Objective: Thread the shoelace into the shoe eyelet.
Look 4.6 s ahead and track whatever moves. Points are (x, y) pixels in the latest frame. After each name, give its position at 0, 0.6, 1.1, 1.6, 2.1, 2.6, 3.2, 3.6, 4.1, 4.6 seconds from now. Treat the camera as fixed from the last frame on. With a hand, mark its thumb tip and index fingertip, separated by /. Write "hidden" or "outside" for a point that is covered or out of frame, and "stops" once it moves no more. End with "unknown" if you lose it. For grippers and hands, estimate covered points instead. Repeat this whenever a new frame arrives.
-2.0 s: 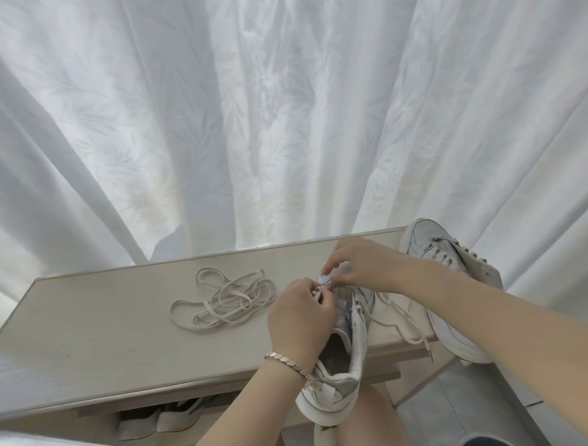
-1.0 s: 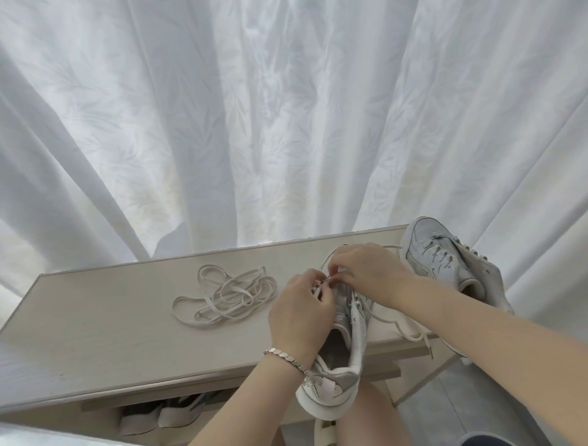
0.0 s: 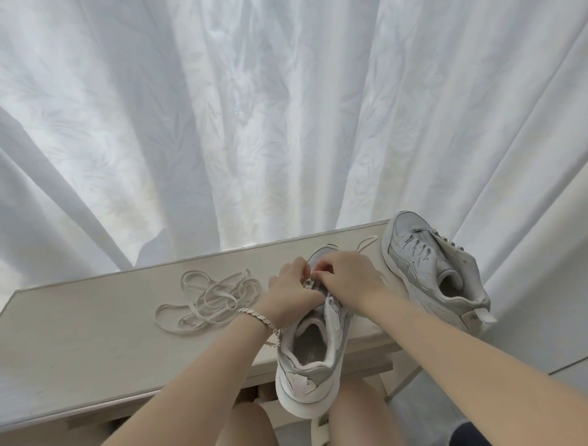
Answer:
white shoelace: (323, 285) (331, 283) (313, 277) (320, 280) (323, 282) (325, 284) (328, 286) (328, 288) (310, 278) (324, 287)
left hand: (317, 297)/(312, 282) (309, 280)/(306, 278) (291, 279)/(302, 261) (306, 264)/(300, 269) (313, 267)/(327, 263) (317, 261)/(302, 268) (327, 277)/(322, 274) (323, 273)/(317, 271) (248, 248)/(256, 241) (320, 277)/(313, 275)
right hand: (312, 267)/(310, 271) (316, 250)/(316, 257) (305, 298)/(323, 282) (319, 282)/(326, 285) (318, 284)/(323, 283) (323, 284)/(328, 283) (324, 289)/(331, 290) stops

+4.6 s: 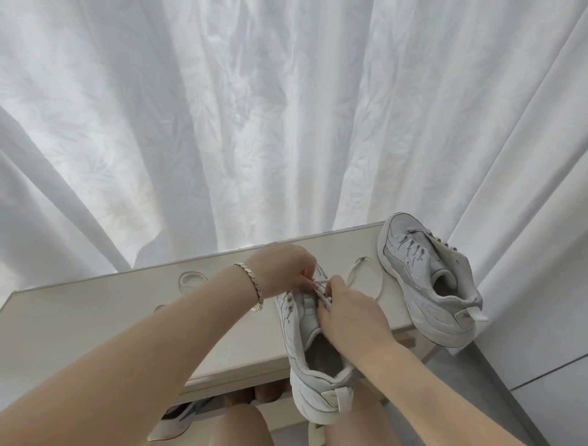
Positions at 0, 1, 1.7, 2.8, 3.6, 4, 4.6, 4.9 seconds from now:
white and gray sneaker: (312, 335) (312, 335) (308, 334) (329, 310) stops
white shoelace: (320, 287) (317, 289) (315, 289) (306, 282) (303, 287) (307, 287) stops
left hand: (316, 277)/(309, 275) (316, 285)/(311, 276) (306, 274)/(302, 281) (295, 266)/(300, 267) (303, 284)/(302, 287) (302, 283)/(308, 284) (296, 284)/(296, 291) (298, 283)/(295, 290)
right hand: (316, 289)/(325, 290) (316, 291)/(324, 288) (310, 289)/(320, 288) (320, 271)/(316, 270) (319, 276)/(317, 273) (318, 278)/(317, 277) stops

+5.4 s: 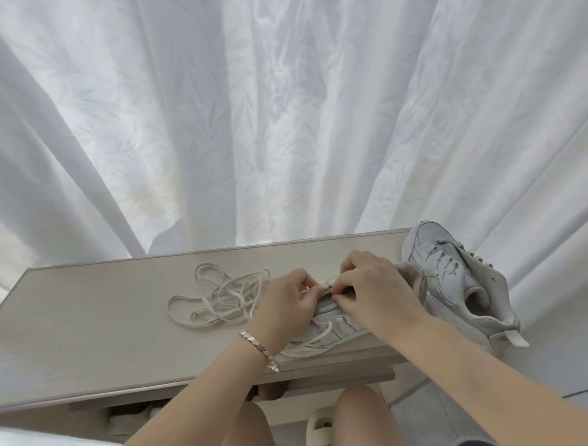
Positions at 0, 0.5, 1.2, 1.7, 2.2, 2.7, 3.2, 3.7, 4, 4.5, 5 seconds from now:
white and gray sneaker: (342, 320) (336, 330) (333, 330) (328, 328) (329, 316) (343, 316) (365, 340) (326, 344) stops
white shoelace: (323, 326) (327, 330) (324, 331) (321, 333) (313, 355) (323, 339) (323, 339) (365, 324) (363, 330) (364, 332) (368, 308)
left hand: (323, 284)/(319, 294) (318, 294)/(313, 303) (317, 305)/(309, 311) (311, 299)/(311, 306) (274, 283)/(274, 290) (288, 282)/(292, 267) (364, 292)/(344, 272) (325, 279)/(328, 282) (343, 288)/(330, 286) (340, 283)/(320, 299) (336, 276)/(314, 293)
right hand: (328, 294)/(327, 293) (323, 307)/(327, 302) (325, 307)/(329, 310) (322, 307)/(327, 305) (326, 298)/(326, 303) (347, 280)/(342, 274) (376, 313)/(388, 325) (337, 283)/(337, 275) (339, 294)/(346, 297) (353, 275)/(340, 274) (385, 283)/(384, 275)

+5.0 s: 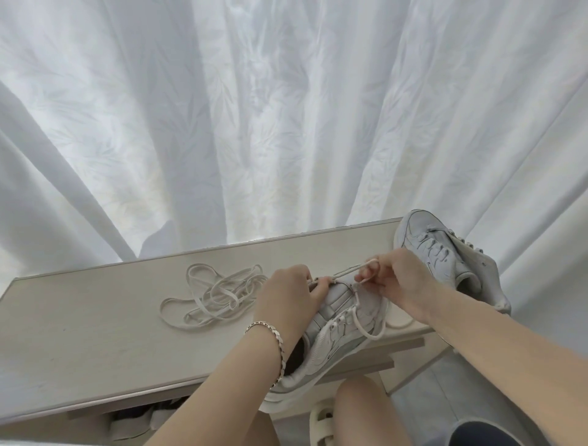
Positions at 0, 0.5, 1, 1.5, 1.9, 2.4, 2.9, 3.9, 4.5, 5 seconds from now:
white shoelace: (360, 299) (361, 294) (359, 318) (363, 288) (359, 315) (364, 313) (383, 281) (378, 274) (372, 318) (360, 321)
right hand: (376, 273)/(373, 266) (367, 237)/(368, 253) (329, 284)/(326, 271) (375, 248)/(362, 251) (322, 274)/(324, 273) (335, 265)/(337, 265) (368, 224)/(379, 237) (402, 200)/(405, 209) (324, 276)/(331, 278) (327, 256)/(335, 263)

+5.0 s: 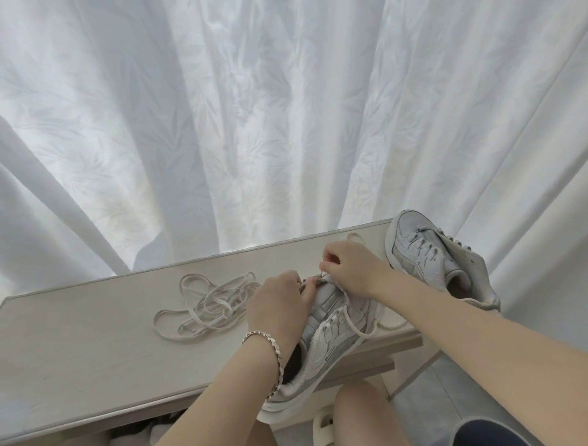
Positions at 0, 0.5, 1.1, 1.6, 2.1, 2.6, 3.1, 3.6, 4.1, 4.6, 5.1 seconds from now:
white and gray sneaker: (318, 342) (318, 343) (319, 335) (303, 324) (302, 334) (304, 336) (306, 336) (302, 335) stops
white shoelace: (355, 324) (352, 321) (348, 302) (353, 308) (354, 310) (346, 314) (360, 297) (372, 284) (370, 286) (377, 295) (360, 320)
left hand: (314, 269)/(297, 296) (314, 269)/(299, 290) (310, 267)/(294, 301) (293, 258)/(281, 286) (331, 285)/(322, 272) (332, 303)/(326, 302) (330, 317)/(324, 312) (323, 288)/(315, 278) (322, 290)/(310, 281) (323, 290)/(310, 286) (326, 312)/(320, 308)
right hand: (319, 260)/(327, 267) (325, 263)/(345, 270) (365, 262)/(375, 267) (336, 238)/(338, 239) (312, 266)/(339, 275) (323, 266)/(331, 269) (354, 260)/(341, 269) (405, 271)/(419, 304) (392, 285)/(402, 301) (410, 278)/(473, 295) (312, 273)/(337, 284)

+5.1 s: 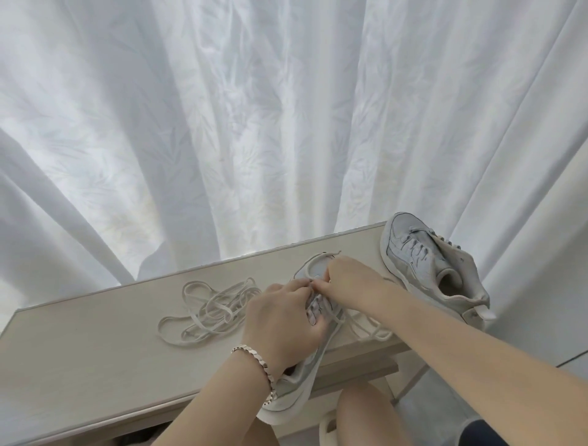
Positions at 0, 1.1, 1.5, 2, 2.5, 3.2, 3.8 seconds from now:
white shoelace: (356, 320) (347, 325) (355, 320) (361, 322) (363, 294) (395, 334) (359, 273)
left hand: (322, 313)/(317, 310) (321, 310)/(314, 311) (320, 302)/(309, 302) (320, 301)/(315, 280) (318, 312)/(311, 320) (319, 315)/(314, 320) (322, 298)/(317, 283)
right hand: (309, 277)/(333, 287) (317, 270)/(329, 285) (340, 276)/(332, 289) (318, 267)/(336, 290) (373, 208)/(381, 251) (319, 282)/(340, 300) (385, 191)/(370, 219)

